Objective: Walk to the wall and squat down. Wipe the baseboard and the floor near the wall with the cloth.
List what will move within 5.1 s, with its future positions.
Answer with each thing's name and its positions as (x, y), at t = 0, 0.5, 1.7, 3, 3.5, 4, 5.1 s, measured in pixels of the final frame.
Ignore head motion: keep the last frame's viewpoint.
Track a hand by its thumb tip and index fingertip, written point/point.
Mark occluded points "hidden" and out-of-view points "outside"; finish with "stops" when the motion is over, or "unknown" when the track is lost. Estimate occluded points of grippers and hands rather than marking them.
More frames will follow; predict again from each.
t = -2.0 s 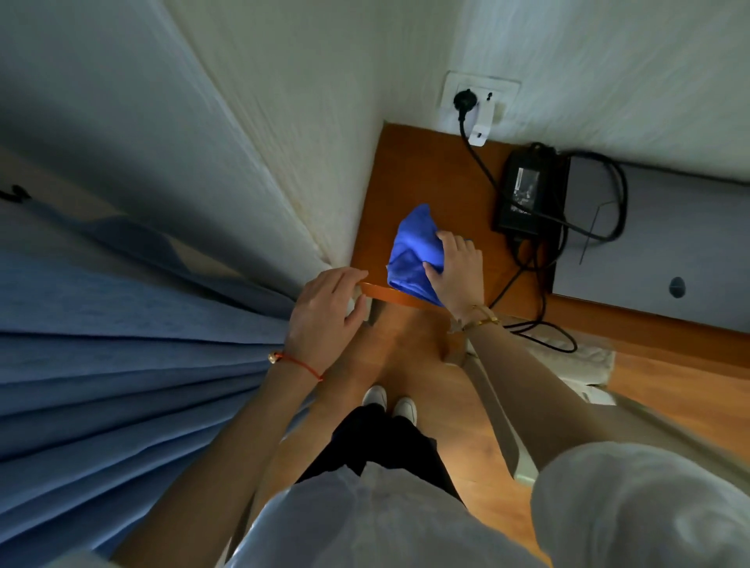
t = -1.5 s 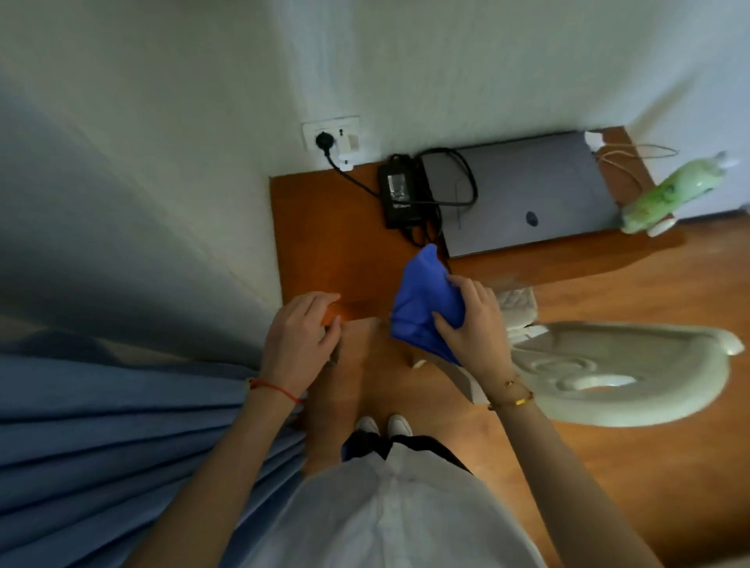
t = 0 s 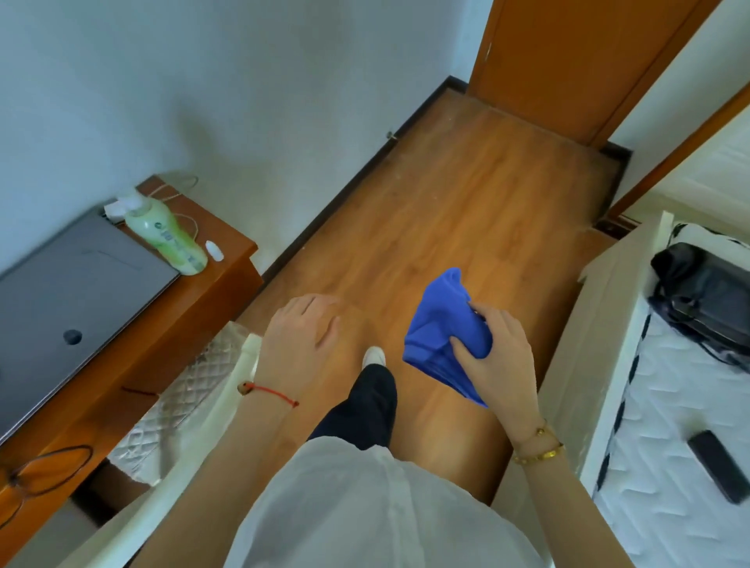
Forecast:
blue cloth: (446, 335) (425, 149) (356, 114) (339, 226) (335, 225) (334, 222) (333, 219)
left hand: (333, 321)/(332, 305) (329, 145)/(331, 142) (304, 136)/(300, 138) (317, 239)/(314, 236) (311, 241)/(308, 238) (319, 238)/(315, 235) (321, 241)/(316, 237)
right hand: (454, 339)/(469, 308) (432, 151)/(441, 127) (362, 113)/(358, 103) (339, 227)/(334, 214) (333, 222)/(331, 215) (333, 216)/(331, 211) (328, 213)/(332, 208)

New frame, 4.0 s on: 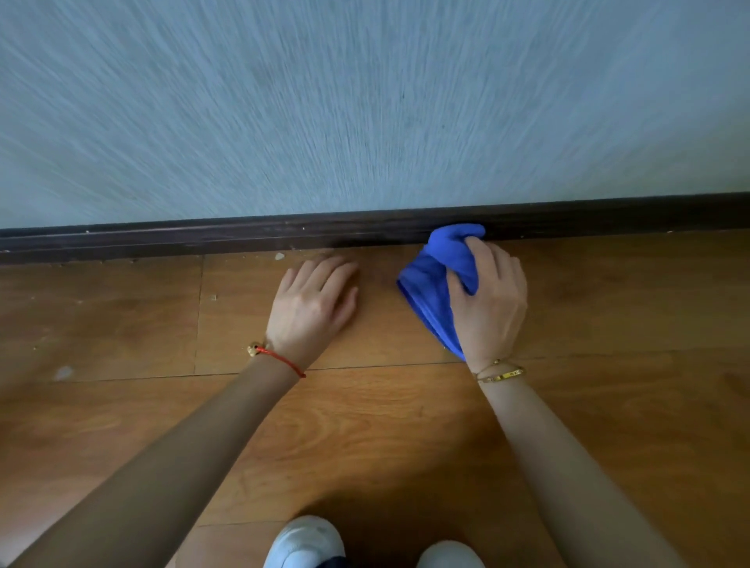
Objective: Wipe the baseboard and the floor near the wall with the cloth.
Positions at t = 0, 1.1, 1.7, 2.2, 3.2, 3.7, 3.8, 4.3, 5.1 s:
blue cloth: (443, 285) (448, 277) (509, 270) (507, 272) (455, 273) (441, 276) (392, 282) (351, 286) (433, 266)
left hand: (347, 284)/(346, 264) (347, 296)/(348, 272) (347, 296)/(349, 274) (346, 296)/(349, 274) (346, 296)/(348, 273) (344, 296)/(346, 271) (332, 303)/(332, 280) (282, 326)/(276, 298) (281, 324)/(275, 297)
right hand: (459, 263)/(472, 243) (453, 241)/(482, 238) (532, 243)/(552, 241) (529, 245)/(549, 242) (469, 244)/(493, 239) (454, 246)/(474, 241) (402, 251)/(419, 246) (357, 254)/(371, 253) (453, 232)/(474, 233)

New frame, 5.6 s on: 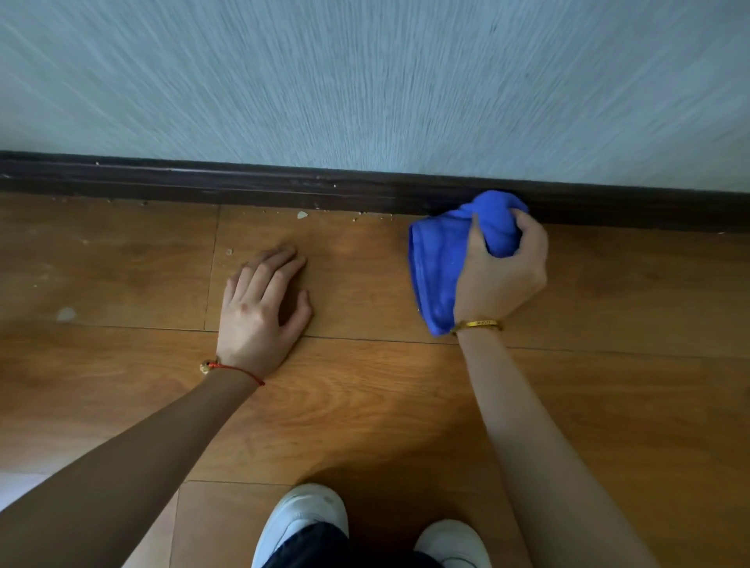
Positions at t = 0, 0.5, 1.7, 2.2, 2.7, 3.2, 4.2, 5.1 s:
blue cloth: (459, 252) (442, 253) (519, 264) (504, 267) (513, 269) (503, 267) outside (744, 281)
left hand: (299, 289)/(296, 257) (299, 288)/(297, 257) (401, 279)/(400, 238) (402, 278)/(401, 237) (401, 276)/(400, 238) (403, 277)/(401, 238) (587, 300)/(584, 264) (612, 290)/(607, 252)
right hand: (484, 220)/(505, 219) (469, 219)/(490, 219) (537, 235)/(557, 228) (519, 238)/(539, 232) (530, 240)/(548, 230) (524, 240)/(541, 230) outside outside

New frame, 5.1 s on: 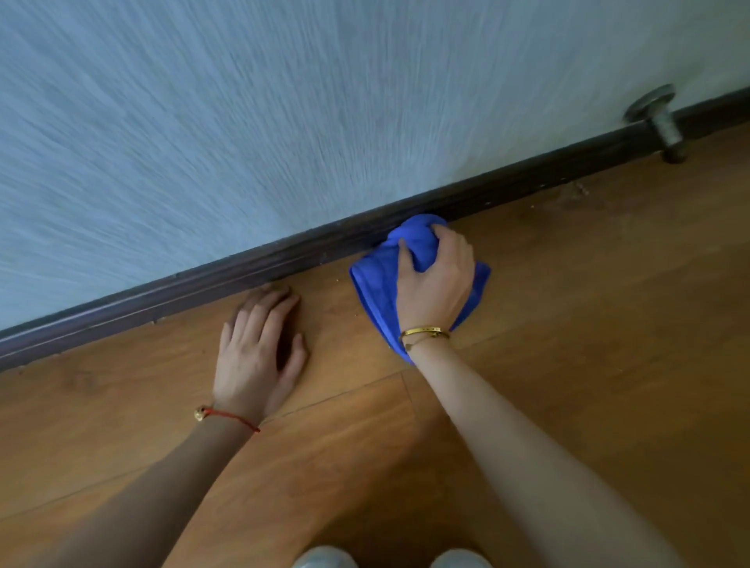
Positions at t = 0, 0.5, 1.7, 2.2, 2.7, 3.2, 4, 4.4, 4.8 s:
blue cloth: (404, 279) (438, 260) (369, 299) (362, 300) (351, 303) (379, 292) (309, 319) (352, 305) (433, 263)
left hand: (297, 334)/(288, 296) (300, 333)/(287, 297) (295, 332)/(288, 296) (296, 332)/(288, 296) (277, 341)/(268, 306) (251, 352)/(234, 317) (248, 352)/(232, 318) (250, 352)/(234, 317) (321, 321)/(309, 284)
right hand: (404, 246)/(425, 237) (449, 229)/(466, 221) (366, 270)/(376, 262) (369, 262)/(377, 260) (357, 266)/(366, 264) (382, 254)/(388, 251) (302, 282)/(308, 279) (355, 264)/(365, 258) (444, 229)/(459, 218)

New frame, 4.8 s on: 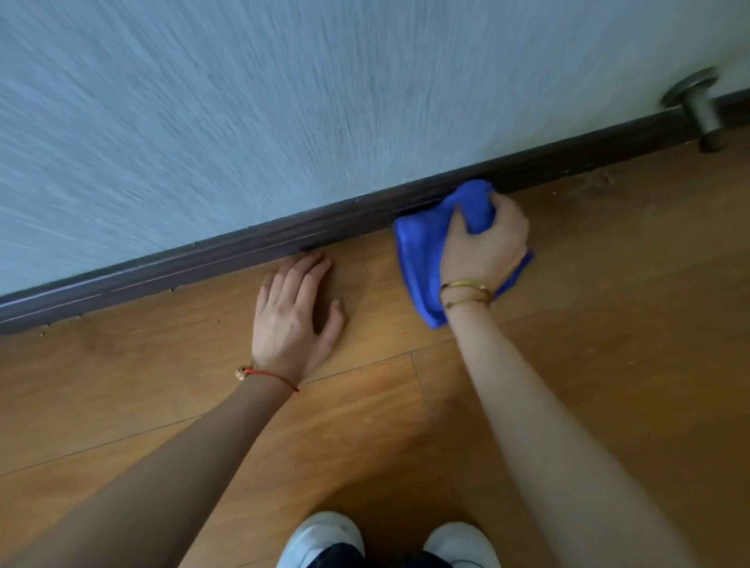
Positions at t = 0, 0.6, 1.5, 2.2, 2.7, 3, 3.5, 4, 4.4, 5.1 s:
blue cloth: (449, 246) (427, 262) (490, 238) (513, 229) (499, 228) (432, 253) (405, 267) (408, 269) (405, 265) (462, 252)
left hand: (333, 299)/(323, 261) (349, 296)/(336, 260) stops
right hand: (463, 212)/(478, 202) (435, 230)/(447, 218) (503, 203)/(514, 195) (538, 196)/(541, 192) (524, 190)/(537, 182) (444, 219)/(462, 205) (414, 227)/(428, 215) (413, 236)/(425, 226) (420, 224)/(432, 220) (479, 212)/(489, 202)

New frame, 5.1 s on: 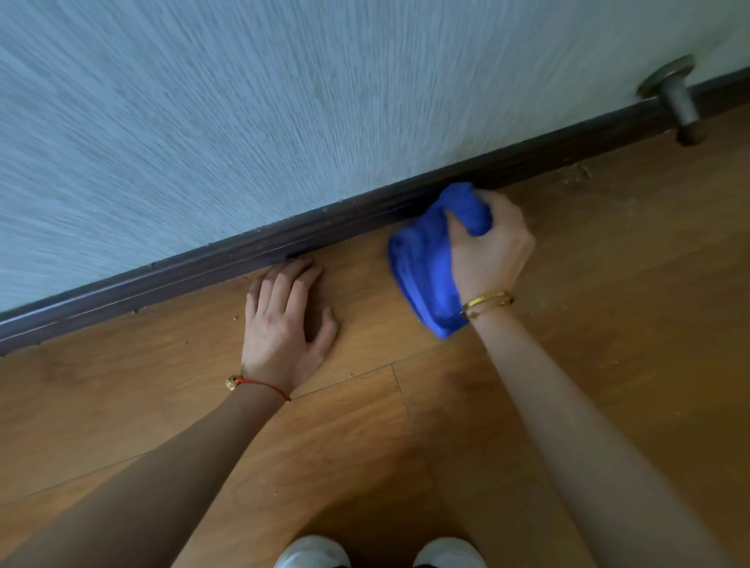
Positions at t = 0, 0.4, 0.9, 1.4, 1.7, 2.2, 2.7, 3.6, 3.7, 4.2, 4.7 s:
blue cloth: (441, 256) (416, 269) (594, 328) (578, 229) (551, 227) (548, 229) (587, 212) outside outside outside outside
left hand: (326, 305)/(311, 268) (326, 306)/(312, 269) (401, 299)/(399, 259) (481, 266)/(468, 227) (483, 262)/(467, 225) (486, 284)/(469, 246) (488, 282)/(469, 246) (555, 263)/(539, 229) (594, 260)/(579, 224) (651, 237)/(633, 205) (674, 230)/(645, 199)
right hand: (456, 214)/(466, 203) (428, 234)/(434, 219) (610, 262)/(638, 249) (595, 187)/(613, 171) (553, 186)/(571, 177) (551, 189)/(567, 181) (594, 166)/(611, 164) outside outside outside outside

